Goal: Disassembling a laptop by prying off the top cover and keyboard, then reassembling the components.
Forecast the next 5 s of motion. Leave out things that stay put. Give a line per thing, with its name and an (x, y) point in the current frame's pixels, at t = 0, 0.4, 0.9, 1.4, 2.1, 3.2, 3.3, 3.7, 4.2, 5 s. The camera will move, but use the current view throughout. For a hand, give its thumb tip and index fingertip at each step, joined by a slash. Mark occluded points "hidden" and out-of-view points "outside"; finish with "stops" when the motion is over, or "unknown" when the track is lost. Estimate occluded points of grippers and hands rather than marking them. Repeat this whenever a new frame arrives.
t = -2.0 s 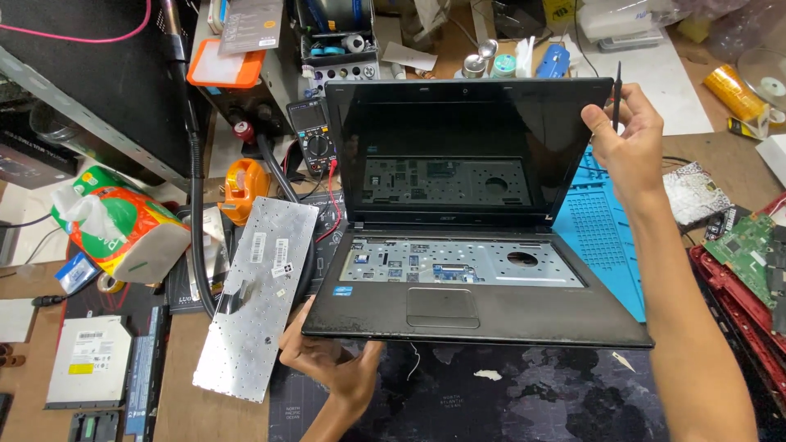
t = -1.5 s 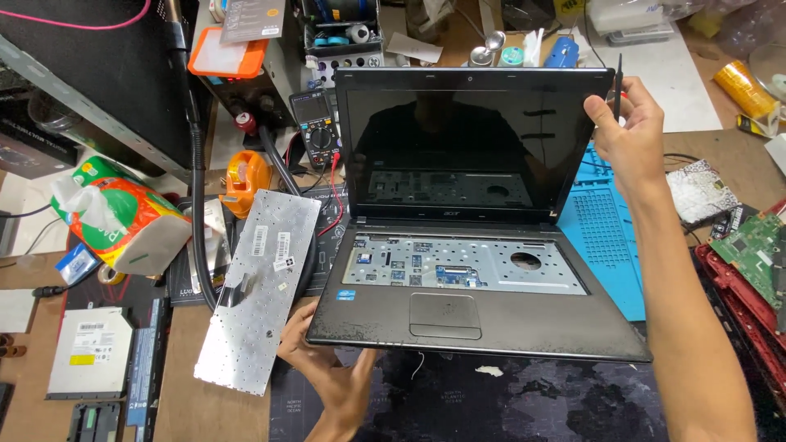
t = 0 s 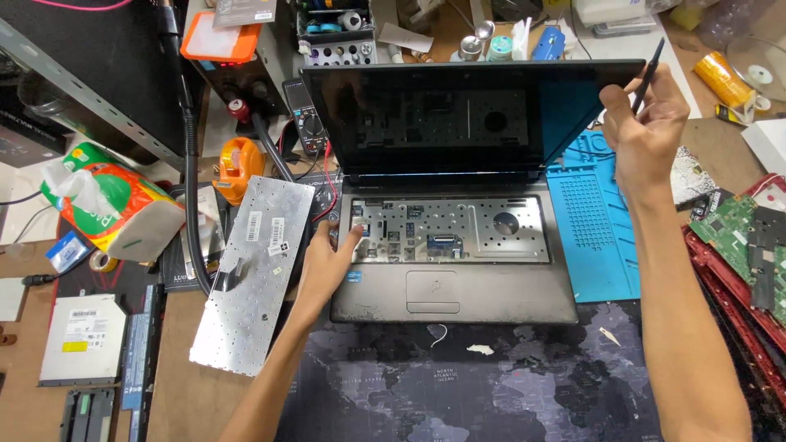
black plastic pry tool: (647, 77) (639, 82) (637, 82) (608, 146) (578, 212) stops
left hand: (359, 225)/(343, 226) (380, 227)/(342, 235) (375, 220)/(341, 233) (424, 224)/(391, 209) (338, 163)/(328, 163) (331, 155)/(339, 146) (331, 153)/(340, 145) (344, 157)/(345, 156) (375, 217)/(360, 195) (368, 223)/(360, 200)
right hand: (605, 81)/(623, 91) (605, 85)/(616, 100) (604, 81)/(615, 100) (637, 124)/(611, 129) (544, 219)/(564, 196) (431, 277)/(429, 234) (431, 277)/(429, 234) (431, 277)/(431, 234) (529, 228)/(554, 205) (554, 216)/(557, 211)

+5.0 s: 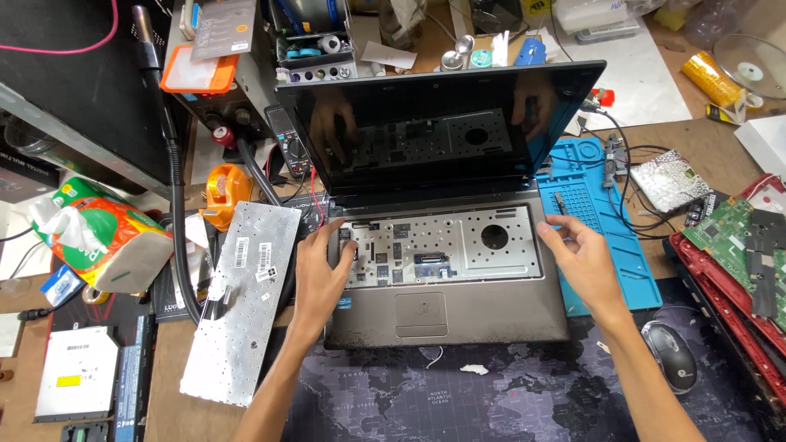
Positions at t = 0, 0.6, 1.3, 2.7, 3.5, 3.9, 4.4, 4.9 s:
black laptop keyboard with silver backing: (242, 302) (242, 302) (242, 302) (238, 298) (244, 300) (245, 288) (345, 267) (423, 247)
left hand: (354, 243)/(345, 221) (353, 241)/(344, 219) (338, 237)/(330, 213) (300, 248)/(287, 233) (290, 287)/(248, 245) (294, 284)/(251, 233) (349, 291)/(346, 221) (273, 237)/(278, 206)
right hand: (543, 227)/(546, 221) (552, 232)/(545, 212) (564, 244)/(546, 220) (348, 254)/(341, 231) (294, 270)/(280, 254) (307, 276)/(278, 267) (373, 268)/(361, 270) (446, 239)/(442, 221)

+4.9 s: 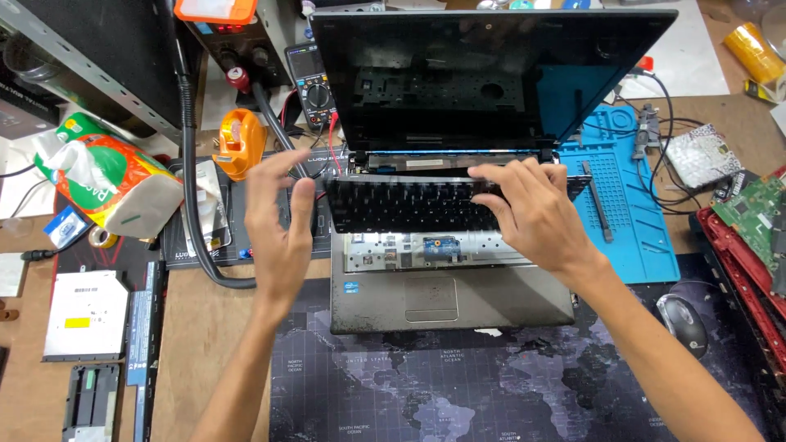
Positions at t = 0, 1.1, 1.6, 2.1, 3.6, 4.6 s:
black laptop keyboard with silver backing: (452, 204) (444, 229) stops
left hand: (305, 178)/(308, 148) (461, 341)/(455, 269) (464, 342)/(453, 266) (463, 342)/(441, 257) (448, 342)/(433, 257) (350, 235)/(342, 228)
right hand: (476, 197)/(474, 178) (441, 237)/(448, 191) (441, 241)/(448, 190) (441, 242)/(451, 190) (443, 244)/(456, 194) (445, 240)/(452, 197)

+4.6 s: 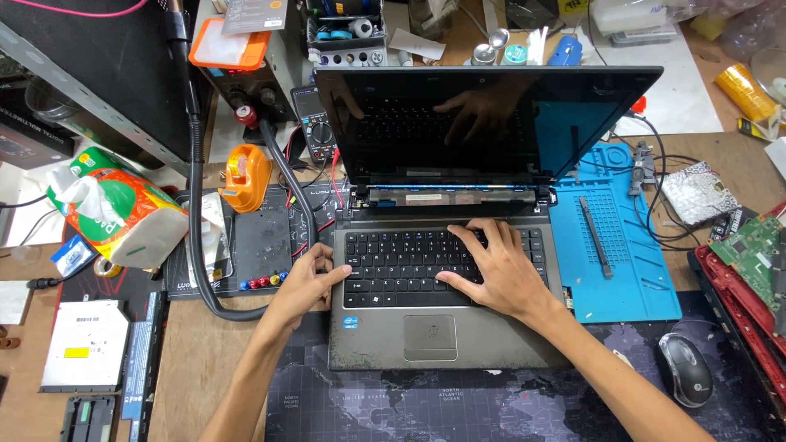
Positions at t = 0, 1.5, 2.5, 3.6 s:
left hand: (349, 268)/(341, 260) (353, 240)/(331, 231) (447, 248)/(454, 227) (453, 251)/(458, 232)
right hand: (442, 274)/(450, 231) (442, 273)/(449, 230) (484, 270)/(516, 227) (482, 265)/(504, 223)

